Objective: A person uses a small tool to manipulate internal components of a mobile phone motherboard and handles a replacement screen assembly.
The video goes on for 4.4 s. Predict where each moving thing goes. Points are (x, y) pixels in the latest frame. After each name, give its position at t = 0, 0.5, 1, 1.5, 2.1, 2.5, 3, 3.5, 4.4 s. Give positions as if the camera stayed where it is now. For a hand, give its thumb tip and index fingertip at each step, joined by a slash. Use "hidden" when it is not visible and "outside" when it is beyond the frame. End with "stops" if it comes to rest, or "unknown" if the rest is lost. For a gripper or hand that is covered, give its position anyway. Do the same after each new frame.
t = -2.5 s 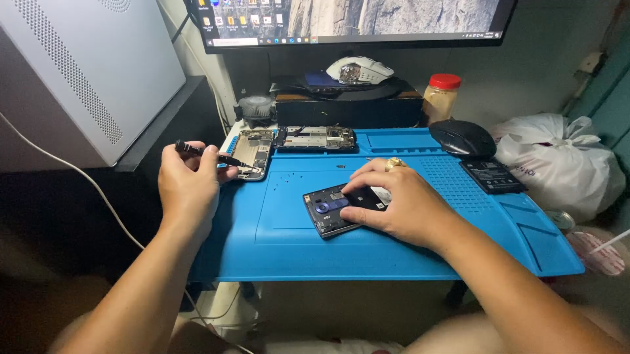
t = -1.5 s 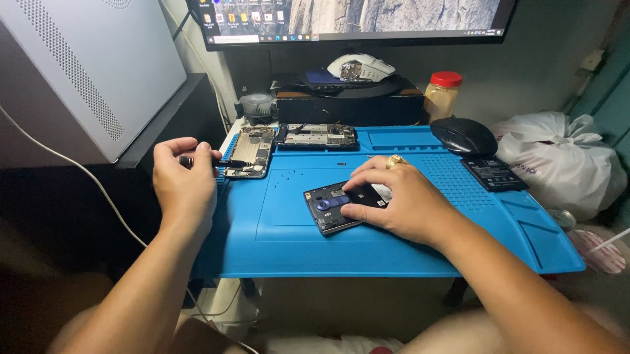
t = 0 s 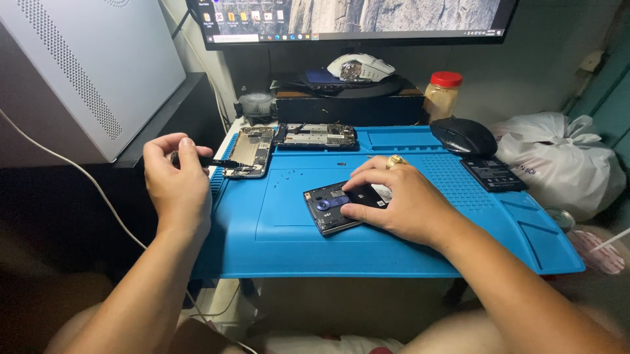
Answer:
left hand: (184, 143)/(184, 138) (184, 143)/(183, 137) (182, 143)/(185, 137) (178, 142)/(183, 134) (180, 141)/(183, 136) (181, 141)/(183, 136) (194, 152)/(183, 137) (188, 158)/(186, 138) (201, 154)/(192, 136)

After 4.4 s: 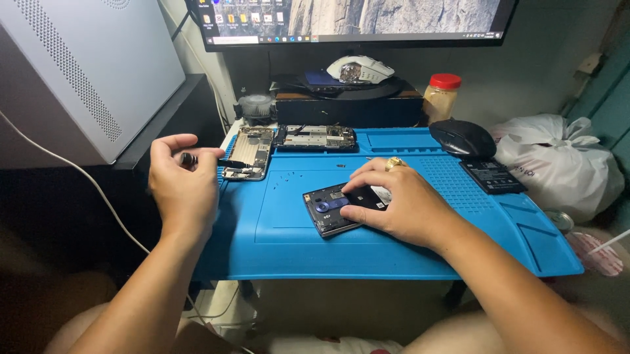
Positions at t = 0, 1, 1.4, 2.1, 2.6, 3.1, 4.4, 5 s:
black precision screwdriver: (218, 162) (213, 159) (213, 160) (211, 159) (210, 159) (216, 155) (212, 157) (258, 159)
left hand: (200, 156)/(192, 137) (201, 148)/(188, 136) (201, 145)/(196, 137) (196, 143)/(192, 135) (192, 142)/(187, 136) (206, 149)/(192, 132) (194, 140)/(185, 134) (248, 134)/(240, 127)

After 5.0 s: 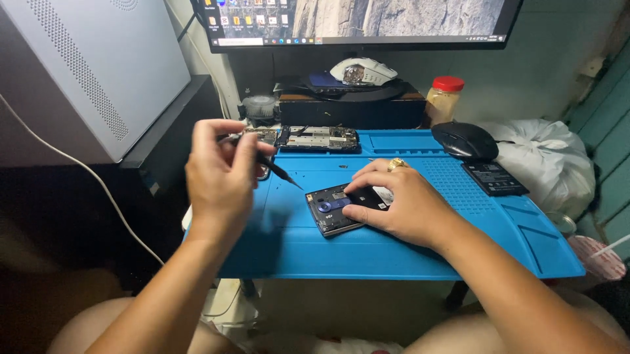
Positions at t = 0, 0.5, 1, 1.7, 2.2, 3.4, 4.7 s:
black precision screwdriver: (262, 159) (290, 158) (297, 158) (306, 157) (309, 157) (315, 158) (263, 141)
left hand: (253, 134)/(245, 127) (287, 133)/(277, 119) (299, 132)/(289, 117) (307, 132)/(314, 120) (309, 138)/(316, 132) (316, 143)/(329, 116) (269, 137)/(256, 128)

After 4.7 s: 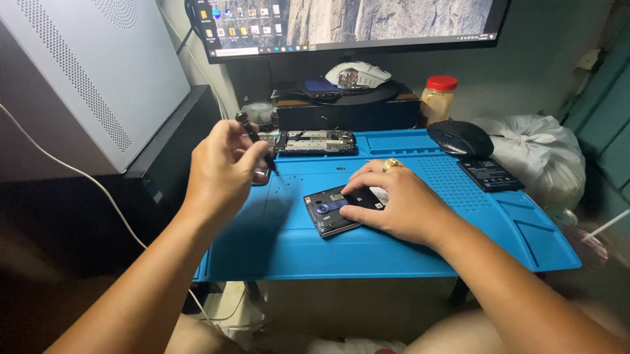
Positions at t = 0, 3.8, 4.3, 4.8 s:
black precision screwdriver: (260, 147) (244, 167) (230, 169) (231, 169)
left hand: (265, 143)/(253, 135) (245, 154)/(233, 152) (233, 156)/(223, 153) (228, 156)/(225, 156)

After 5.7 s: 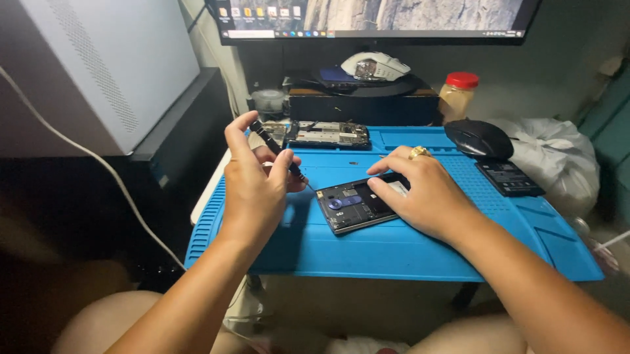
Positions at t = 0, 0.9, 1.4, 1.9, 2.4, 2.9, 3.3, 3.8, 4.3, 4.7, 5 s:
black precision screwdriver: (281, 155) (316, 152) (318, 152) (320, 154) (323, 151) (321, 152) (315, 151) (299, 146) (278, 128) (265, 127) (244, 151)
left hand: (288, 154)/(254, 115) (318, 158)/(322, 109) (328, 144)/(327, 107) (324, 143)/(329, 110) (328, 144)/(333, 107) (325, 145)/(328, 106) (319, 153)/(324, 102) (307, 152)/(284, 97) (291, 125)/(279, 118) (274, 114)/(259, 110) (240, 136)/(234, 135)
right hand: (372, 183)/(371, 177) (370, 187)/(367, 180) (372, 186)/(368, 180) (373, 185)/(368, 180) (374, 184)/(368, 180) (375, 185)/(369, 180) (375, 185)/(368, 180) (375, 185)/(369, 180) (377, 184)/(372, 178) (375, 184)/(371, 177) (354, 220)/(363, 176)

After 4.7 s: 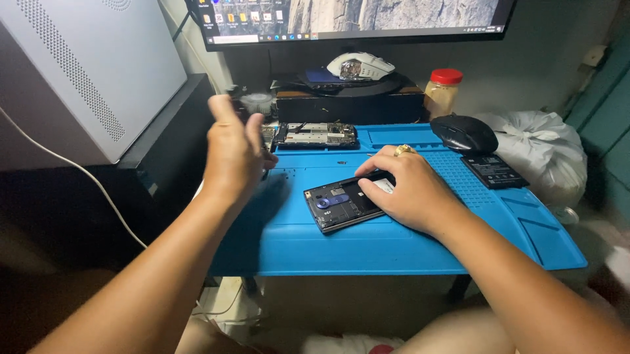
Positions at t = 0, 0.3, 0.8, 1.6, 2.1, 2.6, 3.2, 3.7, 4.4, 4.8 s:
black precision screwdriver: (251, 130) (230, 154) (236, 159) (243, 159) (289, 172) (289, 176) (314, 170) (323, 169) (318, 168) (316, 168)
left hand: (259, 116)/(244, 113) (225, 139)/(220, 138) (225, 140)/(222, 141) (237, 141)/(237, 138) (302, 166)/(276, 127) (305, 172)/(281, 134) (327, 171)/(330, 132) (323, 163)/(344, 119) (323, 168)/(335, 118) (319, 169)/(333, 121)
right hand: (362, 182)/(359, 174) (342, 218)/(351, 174) (342, 225)/(349, 177) (341, 223)/(349, 176) (344, 222)/(342, 181) stops

